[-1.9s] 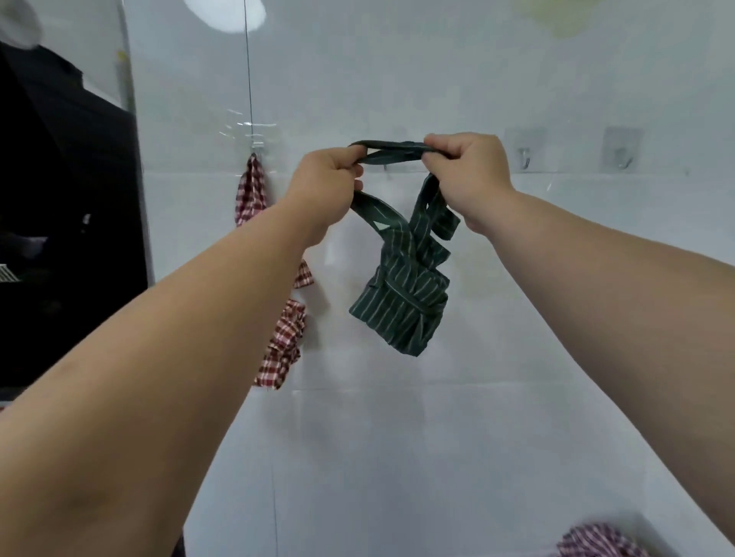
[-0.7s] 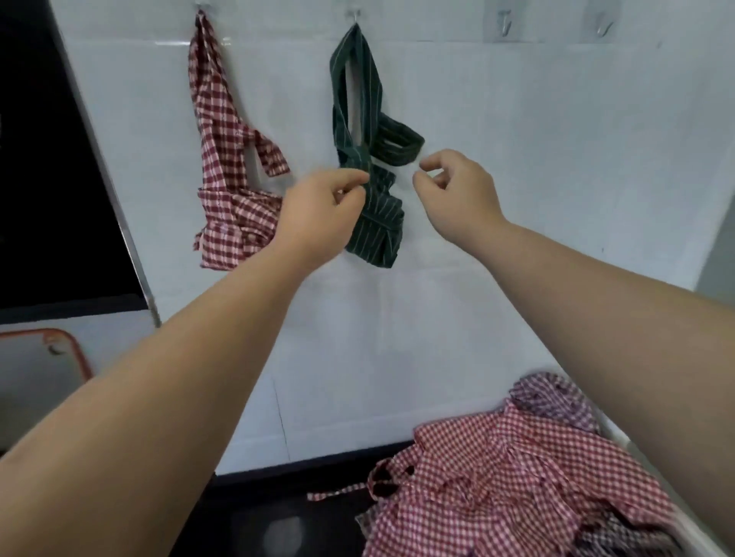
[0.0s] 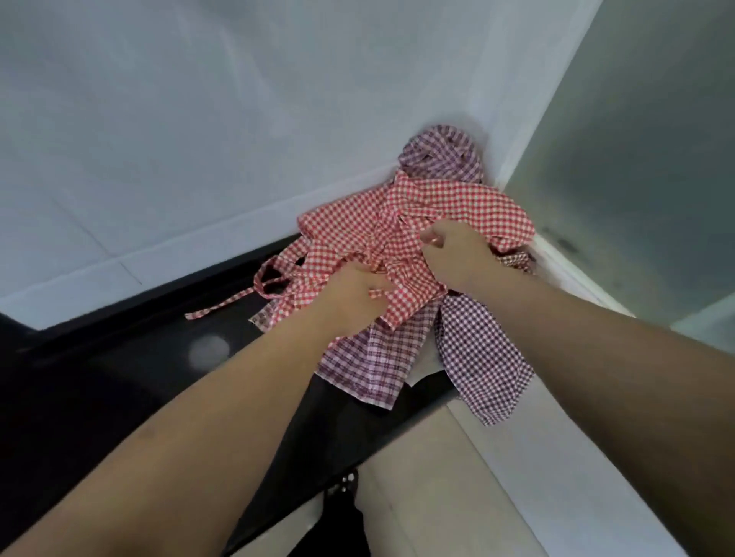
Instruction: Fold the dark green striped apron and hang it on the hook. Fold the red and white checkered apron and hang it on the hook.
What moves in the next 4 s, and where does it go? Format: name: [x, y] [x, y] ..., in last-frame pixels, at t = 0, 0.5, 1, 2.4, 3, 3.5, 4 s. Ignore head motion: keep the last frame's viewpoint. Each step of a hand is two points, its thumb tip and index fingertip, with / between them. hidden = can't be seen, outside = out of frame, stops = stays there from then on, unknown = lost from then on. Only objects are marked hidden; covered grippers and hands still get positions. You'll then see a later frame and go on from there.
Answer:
red and white checkered apron: [390, 241] [378, 236] [217, 409] outside outside outside outside
left hand: [384, 296]/[391, 283] [349, 222]/[341, 250] [155, 386]/[181, 361] outside outside outside outside
right hand: [423, 239]/[417, 231] [401, 262]/[434, 214] [283, 330]/[289, 270] outside outside outside outside

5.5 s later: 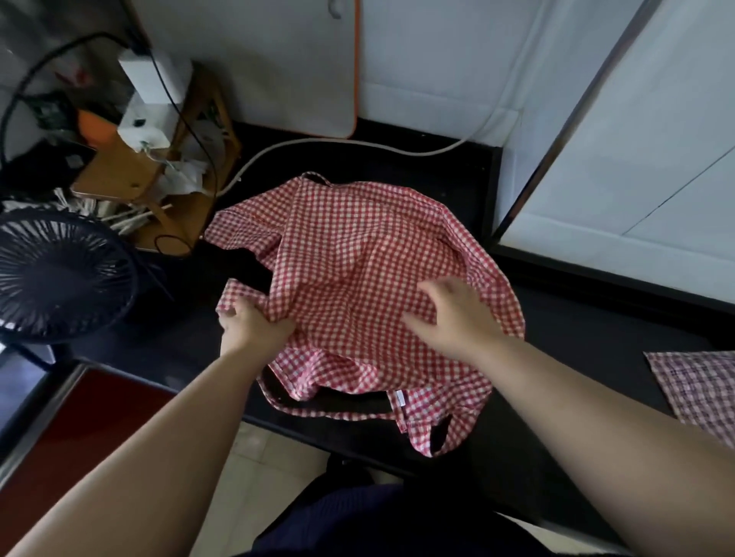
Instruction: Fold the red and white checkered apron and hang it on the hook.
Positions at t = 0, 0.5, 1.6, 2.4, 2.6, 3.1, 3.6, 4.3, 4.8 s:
red and white checkered apron: [367, 293] [363, 308] [422, 274] [399, 260] [411, 263] [428, 260] [424, 246] [470, 413] outside
left hand: [294, 319]/[256, 304] [305, 318]/[280, 331] [394, 229]/[414, 143] [366, 211]/[325, 147] [416, 247]/[421, 182] [460, 192]/[467, 204] [432, 136]/[443, 149] [257, 383]/[291, 363] outside
right hand: [403, 310]/[420, 275] [390, 354]/[404, 317] [449, 207]/[448, 212] [494, 223]/[503, 227] [413, 314]/[450, 292] [470, 241]/[498, 222] [479, 233]/[494, 251] [706, 372]/[643, 332] outside

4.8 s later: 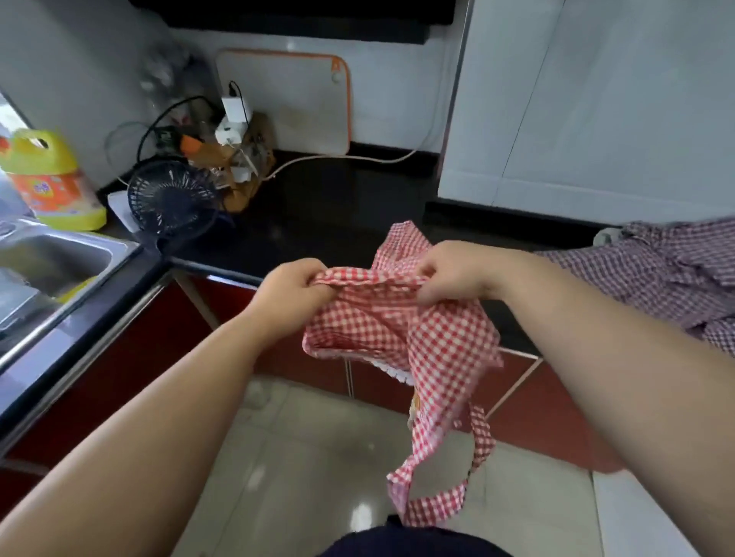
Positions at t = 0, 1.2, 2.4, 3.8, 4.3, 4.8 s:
red and white checkered apron: [413, 333] outside outside outside outside [306, 495]
left hand: [338, 286]/[332, 291] outside/[425, 512] outside [256, 454]/[261, 455] [228, 449]/[204, 467] [234, 372]/[232, 404]
right hand: [411, 300]/[428, 296] outside [475, 437]/[454, 453] [455, 424]/[464, 406] [407, 418]/[416, 411] [391, 325]/[408, 299]

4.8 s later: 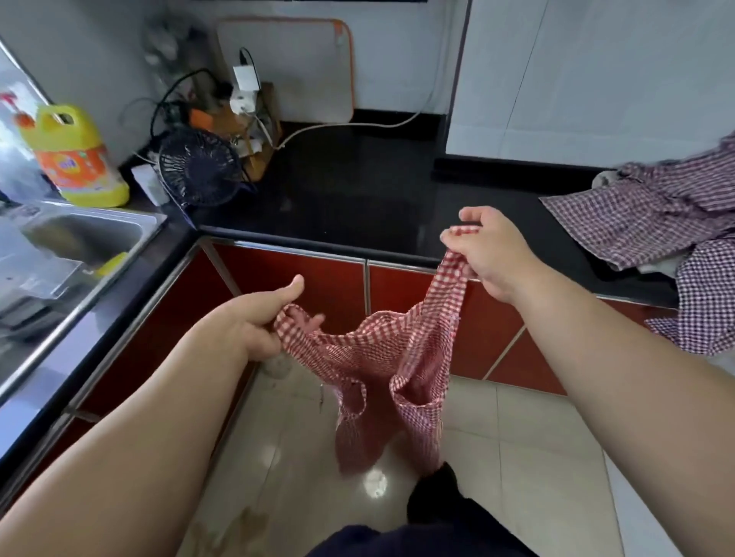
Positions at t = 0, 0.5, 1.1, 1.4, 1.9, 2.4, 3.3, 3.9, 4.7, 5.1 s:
red and white checkered apron: [385, 373] [405, 214] [392, 170] [380, 147] [370, 183] [379, 212] [376, 193] [363, 189] stops
left hand: [312, 283]/[314, 308] [335, 39]/[345, 45] [310, 33]/[313, 44] [302, 4]/[306, 15] [342, 121]/[341, 124] [342, 226]/[350, 199] [354, 195]/[338, 179] [354, 184]/[352, 173] [357, 181]/[360, 177] [360, 181]/[364, 166]
right hand: [443, 232]/[453, 212] [483, 80]/[469, 41] [441, 40]/[442, 5] [432, 18]/outside [406, 115]/[413, 113] [402, 218]/[405, 192] [412, 186]/[423, 187] [375, 181]/[382, 174] [363, 175]/[359, 173] [394, 146]/[397, 145]

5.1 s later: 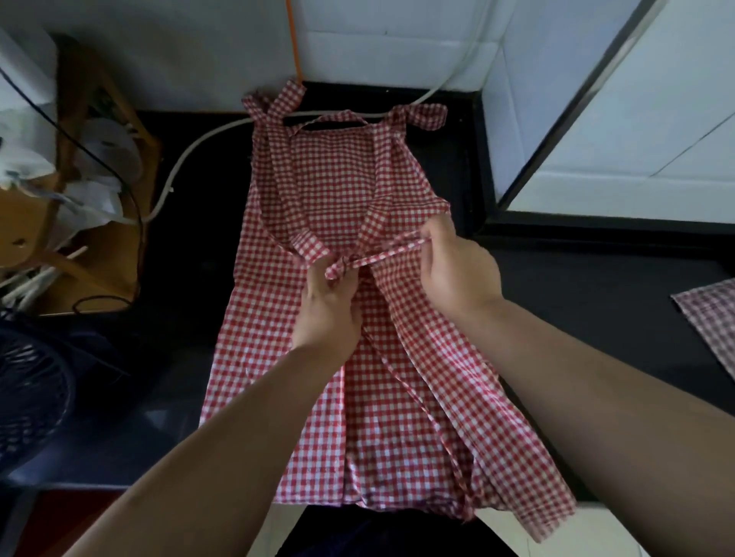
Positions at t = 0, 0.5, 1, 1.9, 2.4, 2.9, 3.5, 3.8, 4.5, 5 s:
red and white checkered apron: [367, 322] [370, 322] [361, 320] [361, 309] [364, 340] [358, 331] [355, 339] [353, 338] [363, 346] [350, 311]
left hand: [353, 300]/[355, 259] [357, 267]/[361, 282] [319, 326]/[308, 293] [401, 368]/[370, 308] [401, 403]/[394, 359] [399, 397]/[387, 404] [353, 427]/[345, 399] [347, 425]/[334, 389] [352, 450]/[321, 428] [310, 314]/[296, 287]
right hand: [425, 238]/[425, 224] [385, 320]/[394, 286] [374, 314]/[383, 269] [456, 350]/[471, 322] [416, 396]/[395, 380] [464, 401]/[472, 373] [439, 435]/[445, 444] [510, 395]/[502, 395] [454, 433]/[456, 402] [370, 270]/[384, 256]

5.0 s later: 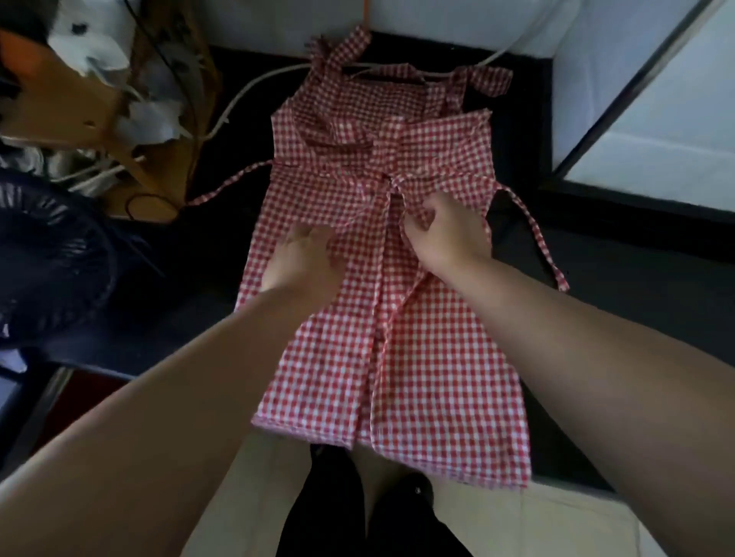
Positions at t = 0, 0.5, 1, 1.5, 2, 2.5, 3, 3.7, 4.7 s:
red and white checkered apron: [379, 253] [369, 235] [363, 237] [363, 229] [358, 224] [361, 240] [372, 207] [377, 233] [380, 247]
left hand: [340, 248]/[330, 223] [340, 174]/[340, 149] [307, 150]/[296, 147] [291, 176]/[270, 158] [287, 156]/[267, 135] [331, 330]/[306, 270] [351, 230]/[318, 190] [344, 461]/[348, 373] [360, 429]/[363, 391]
right hand: [407, 210]/[422, 202] [390, 162]/[388, 176] [352, 181]/[377, 171] [365, 172]/[371, 186] [362, 189]/[367, 181] [362, 328]/[391, 269] [385, 266]/[401, 274] [385, 425]/[394, 366] [425, 446]/[423, 430]

